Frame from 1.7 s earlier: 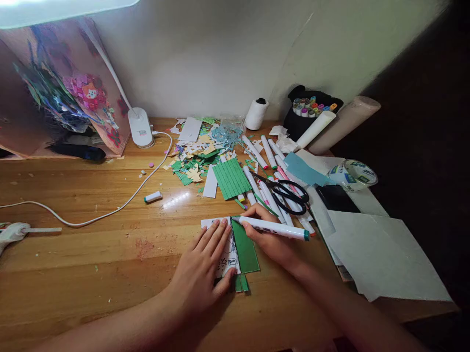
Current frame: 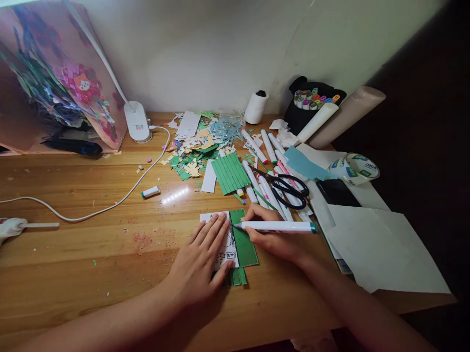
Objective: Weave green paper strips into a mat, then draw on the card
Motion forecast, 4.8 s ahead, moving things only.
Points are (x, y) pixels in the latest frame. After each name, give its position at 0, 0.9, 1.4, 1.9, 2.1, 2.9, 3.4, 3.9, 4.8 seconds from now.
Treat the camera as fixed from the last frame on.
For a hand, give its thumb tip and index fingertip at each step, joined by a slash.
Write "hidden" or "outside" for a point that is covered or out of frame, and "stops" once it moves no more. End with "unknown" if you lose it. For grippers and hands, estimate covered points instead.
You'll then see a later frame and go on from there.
white marker with teal end: (275, 226) (280, 236) (280, 246) (277, 241) (278, 240) (279, 221) (276, 221) (276, 222) (278, 227)
right hand: (246, 227)/(250, 227) (256, 247)/(253, 247) (257, 260)/(257, 263) (259, 259)/(258, 258) (259, 259)/(258, 258) (248, 216)/(251, 215) (247, 215)/(248, 214) (246, 216)/(248, 216) (249, 238)/(254, 238)

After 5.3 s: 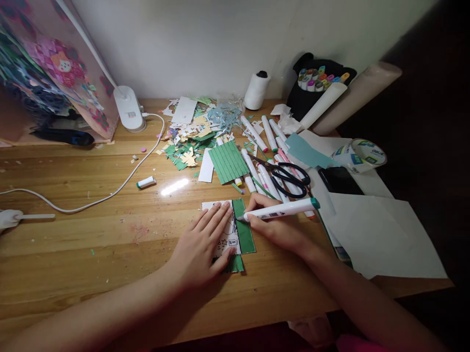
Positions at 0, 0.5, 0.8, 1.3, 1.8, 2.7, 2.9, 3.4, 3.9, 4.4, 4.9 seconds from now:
white marker with teal end: (279, 210) (278, 215) (273, 221) (272, 223) (283, 209) (284, 204) (284, 204) (287, 205) (279, 202) (279, 209) (278, 209)
right hand: (248, 217)/(254, 218) (250, 229)/(254, 227) (253, 241)/(256, 239) (254, 247)/(258, 244) (253, 227)/(257, 225) (252, 199)/(252, 200) (251, 200)/(252, 201) (252, 199)/(251, 200) (249, 199)/(247, 203) stops

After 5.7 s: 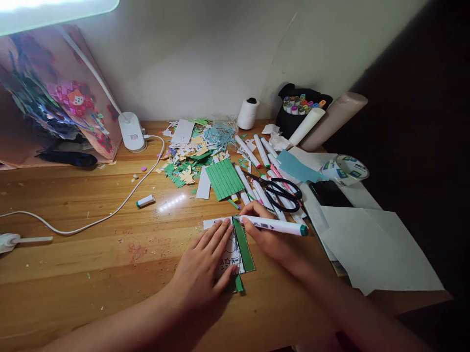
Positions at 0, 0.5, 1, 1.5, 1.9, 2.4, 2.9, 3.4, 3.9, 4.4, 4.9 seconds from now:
white marker with teal end: (272, 225) (272, 225) (273, 225) (272, 223) (275, 224) (277, 229) (280, 238) (277, 244) (274, 246) (274, 227) (275, 226)
right hand: (244, 218)/(245, 220) (244, 219)/(245, 220) (244, 218)/(244, 219) (244, 220)/(245, 222) (246, 228)/(248, 230) (250, 239)/(251, 240) (254, 249)/(255, 251) (258, 261)/(258, 261) (258, 267)/(258, 268) (255, 251)/(259, 249) (256, 251)/(260, 248)

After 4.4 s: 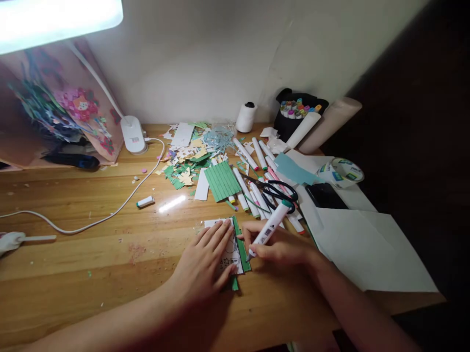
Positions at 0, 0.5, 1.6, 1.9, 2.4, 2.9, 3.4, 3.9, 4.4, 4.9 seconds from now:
white marker with teal end: (269, 229) (269, 228) (410, 283) (314, 291) (263, 254) (258, 255) (261, 252) (260, 254) (264, 247) (279, 224)
right hand: (250, 253)/(254, 251) (251, 253)/(255, 249) (305, 263)/(288, 244) (262, 265)/(247, 240) (247, 227)/(241, 228) (247, 230)/(244, 232) (247, 228)/(244, 230) (249, 229)/(239, 228) (252, 226)/(239, 221) (250, 215)/(240, 210)

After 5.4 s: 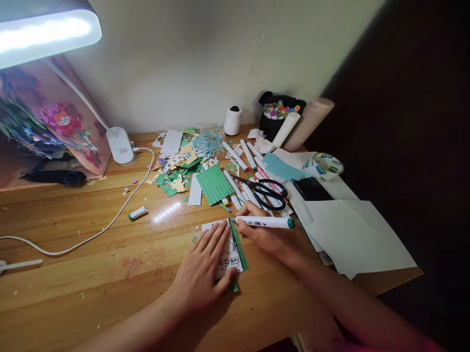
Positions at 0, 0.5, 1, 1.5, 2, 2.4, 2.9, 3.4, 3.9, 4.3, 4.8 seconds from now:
white marker with teal end: (264, 222) (263, 227) (268, 220) (274, 221) (266, 232) (265, 231) (267, 234) (267, 236) (261, 258) (267, 245) (269, 240)
right hand: (238, 219)/(241, 220) (239, 217)/(236, 215) (241, 216)/(238, 214) (242, 212)/(239, 209) (240, 219)/(233, 218) (240, 219)/(233, 217) (240, 221)/(232, 218) (241, 224)/(233, 222) (241, 234)/(231, 232) (242, 230)/(231, 226) (243, 227)/(233, 224)

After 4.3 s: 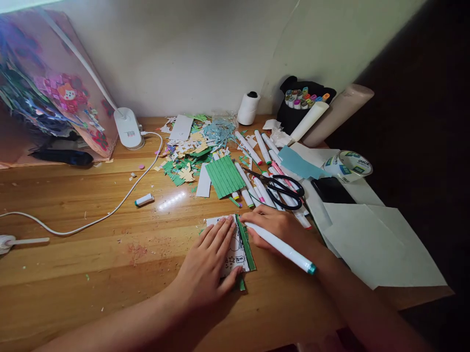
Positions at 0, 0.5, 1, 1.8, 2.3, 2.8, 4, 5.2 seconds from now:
white marker with teal end: (280, 245) (282, 241) (278, 236) (278, 222) (278, 223) (281, 222) (277, 246) (286, 234)
right hand: (252, 226)/(240, 221) (253, 224)/(242, 220) (252, 222)/(241, 209) (249, 213)/(250, 217) (249, 215)/(251, 220) (249, 217)/(254, 224) (251, 230)/(243, 227) (250, 225)/(241, 206)

